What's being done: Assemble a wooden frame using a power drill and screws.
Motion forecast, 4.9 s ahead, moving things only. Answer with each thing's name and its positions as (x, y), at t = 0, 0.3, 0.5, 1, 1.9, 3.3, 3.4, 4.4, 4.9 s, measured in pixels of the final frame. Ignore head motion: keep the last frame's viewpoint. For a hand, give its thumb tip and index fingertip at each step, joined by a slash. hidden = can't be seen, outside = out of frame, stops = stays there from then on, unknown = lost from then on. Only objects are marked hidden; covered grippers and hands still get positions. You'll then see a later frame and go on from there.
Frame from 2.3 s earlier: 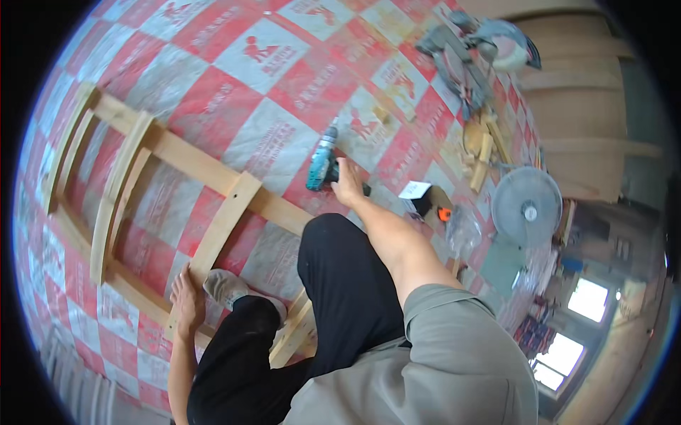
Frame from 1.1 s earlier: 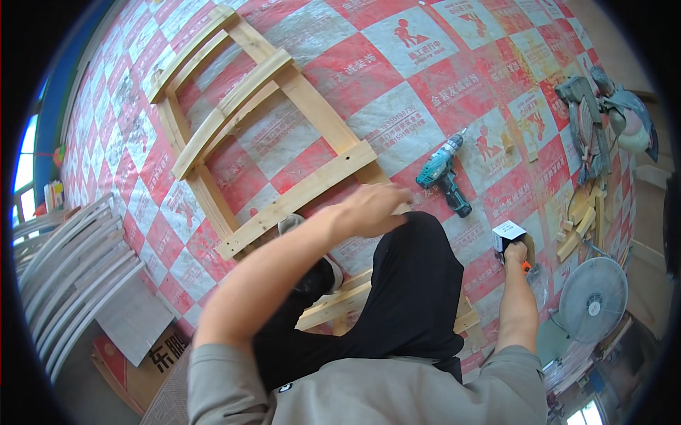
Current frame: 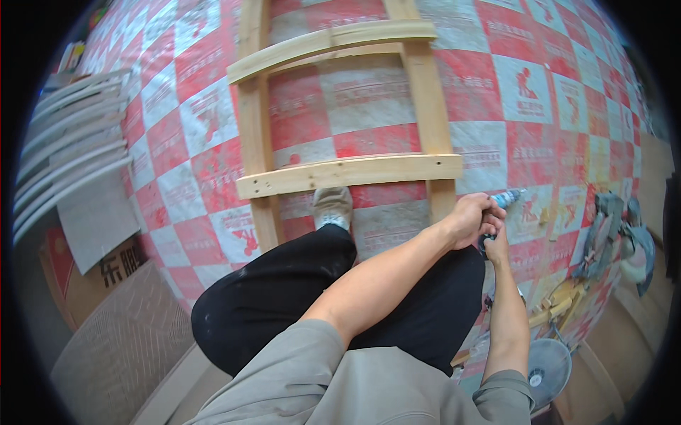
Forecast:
teal cordless drill: (498, 204) (492, 204) (518, 222) (512, 259) (510, 245) (480, 211) (480, 211) (462, 203) (470, 195)
black screw: hidden hidden (500, 188) (479, 174) (455, 184) (437, 174) stops
left hand: (490, 201)/(497, 207) (487, 191)/(494, 198) (486, 183)/(491, 191) (483, 166)/(480, 174) (458, 172)/(462, 184) (462, 205)/(466, 205) (465, 205)/(468, 204) (474, 212)/(473, 209) (485, 209)/(487, 205)
right hand: (483, 239)/(494, 220) (474, 223)/(494, 212) (499, 234)/(502, 235) (496, 276)/(500, 268) (498, 274)/(500, 264) (487, 239)/(490, 222) (487, 237)/(490, 221) (486, 223)/(482, 205) (493, 211)/(487, 194)

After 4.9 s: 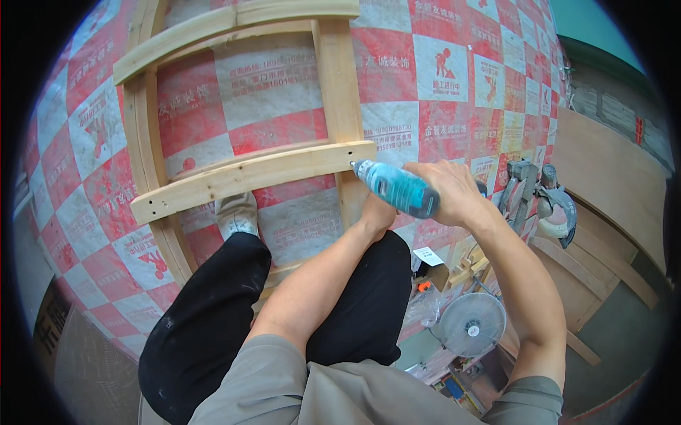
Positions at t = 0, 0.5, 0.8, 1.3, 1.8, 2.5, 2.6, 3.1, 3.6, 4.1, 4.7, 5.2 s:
teal cordless drill: (398, 188) (475, 223) (458, 229) (440, 208) (408, 72) (396, 33) stops
curved wooden slat: (234, 19) (234, 19) (234, 19) (234, 19) (240, 33) stops
black screw: hidden (405, 152) (397, 147) (378, 86) (459, 30) (439, 53) stops
left hand: (407, 192)/(408, 189) (404, 156)/(403, 152) (400, 143)/(398, 138) (386, 98)/(374, 103) (117, 80)/(123, 90) (119, 63)/(130, 73) (121, 64)/(131, 74) (117, 69)/(128, 79) (117, 73)/(128, 77) stops
right hand: (421, 201)/(414, 184) (453, 241)/(458, 223) (433, 245)/(435, 232) (411, 215)/(416, 208) (394, 94)/(411, 77) (304, 86)/(306, 78) (256, 77)/(265, 70) (367, 38)/(367, 39) (352, 23)/(359, 25) stops

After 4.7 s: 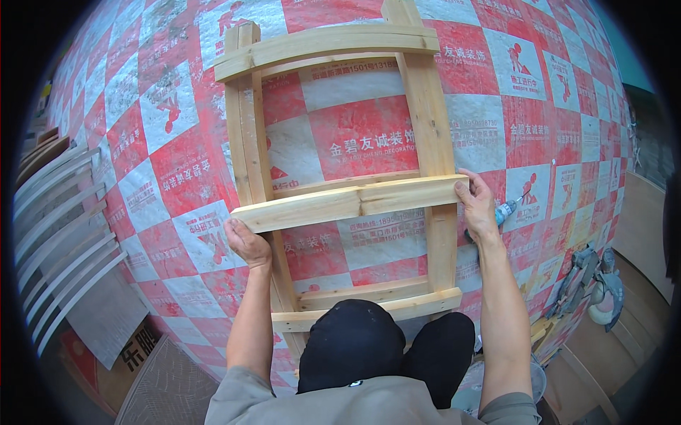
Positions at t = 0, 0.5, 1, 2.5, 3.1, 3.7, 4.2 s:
left hand: (232, 219)/(242, 218) (233, 218)/(244, 215) (232, 218)/(243, 214) (235, 216)/(227, 206) (244, 216)/(234, 206) unknown

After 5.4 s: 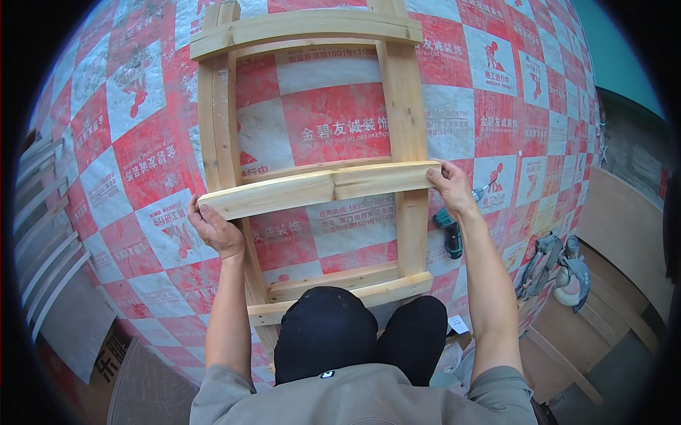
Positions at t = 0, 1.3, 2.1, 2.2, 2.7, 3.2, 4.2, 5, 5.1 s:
teal cordless drill: (449, 218) (449, 218) (449, 218) (449, 218) (447, 207) (462, 243) (491, 260) (486, 302) (483, 317)
curved wooden slat: (327, 187) (326, 187) (328, 184) (327, 183) (349, 184) (337, 184) (315, 191) (335, 185) (337, 187)
black screw: (493, 181) (493, 181) (493, 181) (493, 181) (493, 181) (496, 180) (439, 192) (437, 131) (437, 131)
left hand: (202, 207)/(195, 197) (201, 206)/(201, 194) (349, 161)/(344, 143) (376, 157)/(370, 144) (373, 158)/(366, 155) (373, 162)/(365, 161) (381, 163)/(371, 166) (357, 160)/(361, 142) (357, 158)/(361, 139)
right hand: (427, 170)/(425, 162) (427, 169)/(425, 160) (411, 164)/(416, 154) (410, 164)/(417, 154) (438, 231)/(460, 216) (461, 246)/(468, 238) (479, 277)/(481, 275) (472, 314)/(473, 313) (470, 327)/(471, 327)

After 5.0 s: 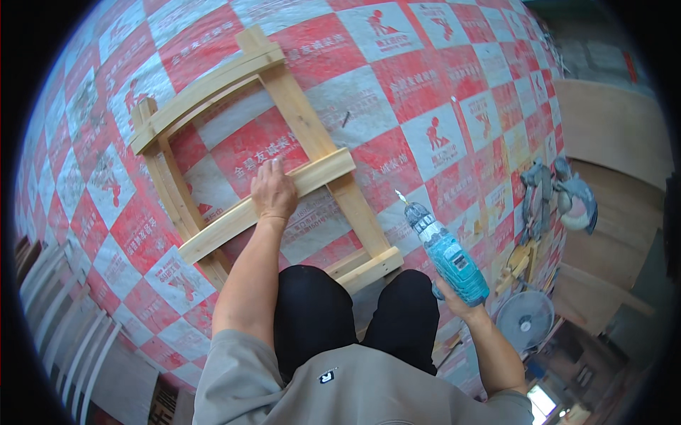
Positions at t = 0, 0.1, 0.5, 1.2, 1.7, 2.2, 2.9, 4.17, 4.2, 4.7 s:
teal cordless drill: (449, 258) (457, 276) (462, 331) (591, 307) (615, 207) (627, 176) (427, 200) (356, 194) (359, 193) (353, 173)
black screw: hidden hidden hidden hidden (554, 180) (579, 185) (352, 182) (322, 159) stops
left hand: (284, 174)/(282, 158) (284, 172)/(281, 156) (271, 163)/(269, 146) (498, 328)/(499, 316) (562, 172)/(564, 184) (576, 167)/(580, 185) (347, 180)/(359, 179) (310, 178)/(321, 181) (308, 176)/(319, 179) (374, 170)/(364, 163)
right hand: (436, 274)/(436, 273) (442, 289)/(442, 288) (449, 341)/(451, 338) (566, 329)/(570, 320) (599, 231)/(593, 221) (613, 202)/(604, 189) (446, 226)/(438, 202) (375, 225)/(380, 206) (379, 221)/(382, 204) (370, 204)/(376, 202)

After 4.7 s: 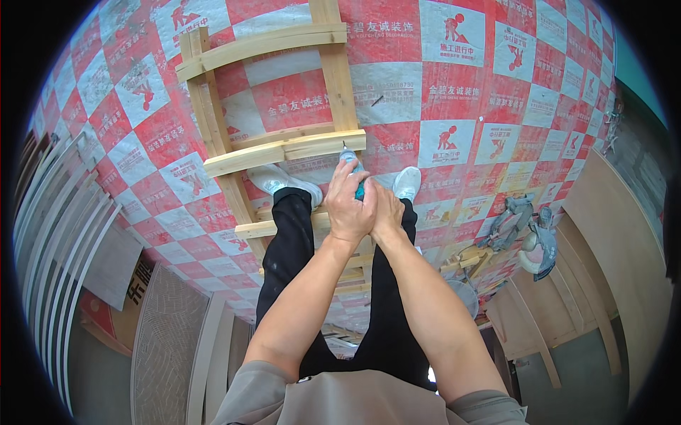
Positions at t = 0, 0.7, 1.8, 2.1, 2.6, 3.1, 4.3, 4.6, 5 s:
teal cordless drill: (355, 178) (355, 174) (408, 199) (443, 215) (431, 227) (299, 223) (227, 208) stops
black screw: (377, 101) (377, 101) (377, 101) (371, 125) (358, 177) (242, 185) (221, 169) (221, 169) (206, 176)
left hand: (369, 184)/(366, 175) (363, 175)/(362, 168) (371, 114)/(367, 110) (378, 98)/(376, 95) (362, 178)/(364, 173) (246, 184)/(251, 186) (236, 163)/(245, 158) (236, 163)/(244, 159) (208, 190)/(221, 181)
right hand: (360, 193)/(366, 189) (363, 188)/(370, 182) (403, 217)/(410, 202) (433, 226)/(437, 222) (417, 245)/(419, 240) (300, 245)/(300, 235) (238, 224)/(242, 208) (238, 222)/(242, 205) (241, 218)/(244, 202)

